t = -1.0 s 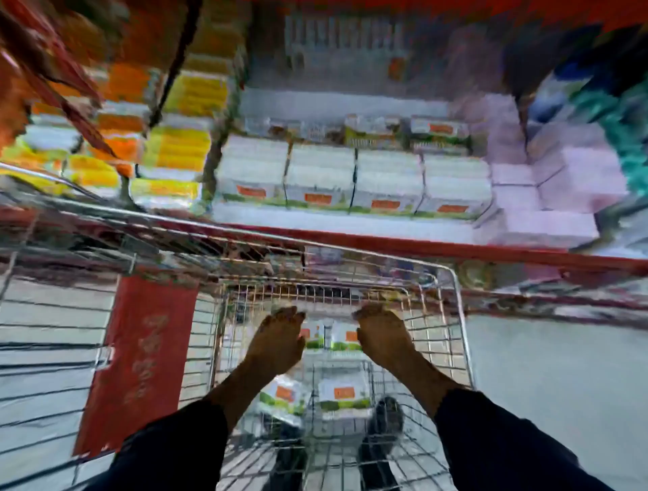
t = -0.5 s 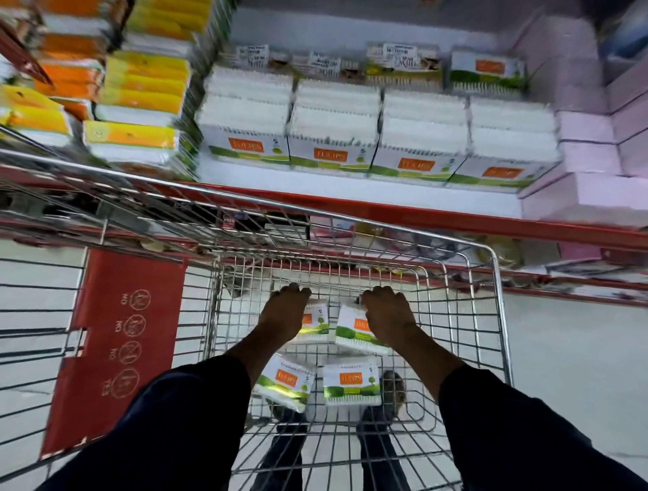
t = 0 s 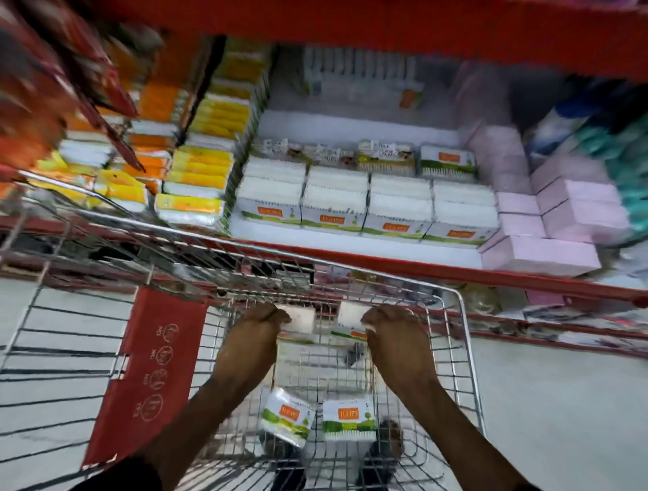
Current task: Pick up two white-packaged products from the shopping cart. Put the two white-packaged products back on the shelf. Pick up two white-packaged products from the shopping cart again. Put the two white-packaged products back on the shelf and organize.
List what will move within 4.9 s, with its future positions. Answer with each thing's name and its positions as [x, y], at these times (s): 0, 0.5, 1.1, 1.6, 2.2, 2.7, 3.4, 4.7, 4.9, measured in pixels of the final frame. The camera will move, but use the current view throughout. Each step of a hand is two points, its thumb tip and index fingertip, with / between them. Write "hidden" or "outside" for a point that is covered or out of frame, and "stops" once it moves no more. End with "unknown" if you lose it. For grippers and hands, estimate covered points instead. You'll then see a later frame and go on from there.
white Tulips cotton swab pack: [295, 322] [268, 206] [274, 221] [274, 223] [261, 220] stops
white Tulips cotton swab pack: [354, 320] [337, 208] [318, 225] [318, 226] [328, 228] stops
white Tulips cotton swab pack: [288, 416] [288, 416] [288, 416] [288, 416] [288, 416] [294, 422] [333, 329] [422, 233] [420, 233]
white Tulips cotton swab pack: [348, 417] [348, 417] [348, 417] [348, 417] [348, 417] [344, 420] [398, 321] [458, 242] [458, 242]
left hand: [261, 342]/[284, 325] [232, 227]/[250, 204] [242, 237]/[263, 216] [241, 238]/[265, 217] [285, 364]/[293, 327] [274, 429]/[293, 408] [298, 352]/[322, 333] [387, 252]/[411, 236] [387, 257]/[408, 235]
right hand: [377, 347]/[365, 328] [360, 229]/[354, 211] [342, 239]/[329, 224] [344, 242]/[326, 223] [351, 357]/[341, 327] [352, 403]/[346, 389] [419, 362]/[409, 334] [483, 268]/[470, 243] [476, 256]/[466, 235]

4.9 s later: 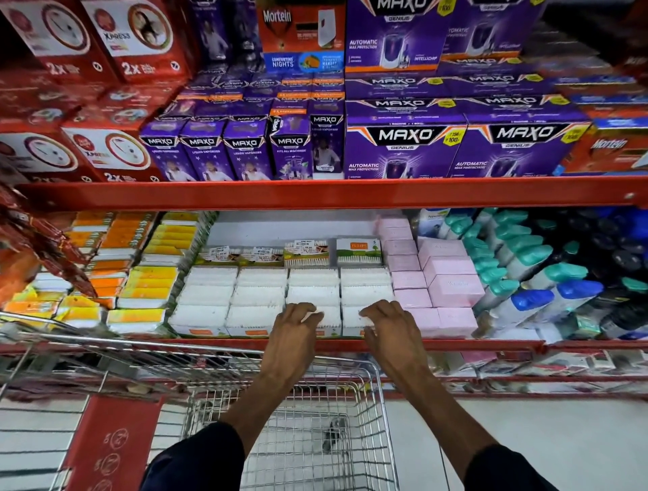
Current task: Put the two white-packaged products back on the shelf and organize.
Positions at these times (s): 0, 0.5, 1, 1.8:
white Tulips cotton swab pack: [361, 320] [360, 320] [374, 318] [374, 318]
left hand: [301, 341]/[317, 320] [304, 335]/[323, 317] [280, 333]/[286, 311] [214, 340]/[218, 319]
right hand: [371, 331]/[362, 314] [369, 328]/[360, 317] [343, 324]/[335, 307] [282, 340]/[260, 317]

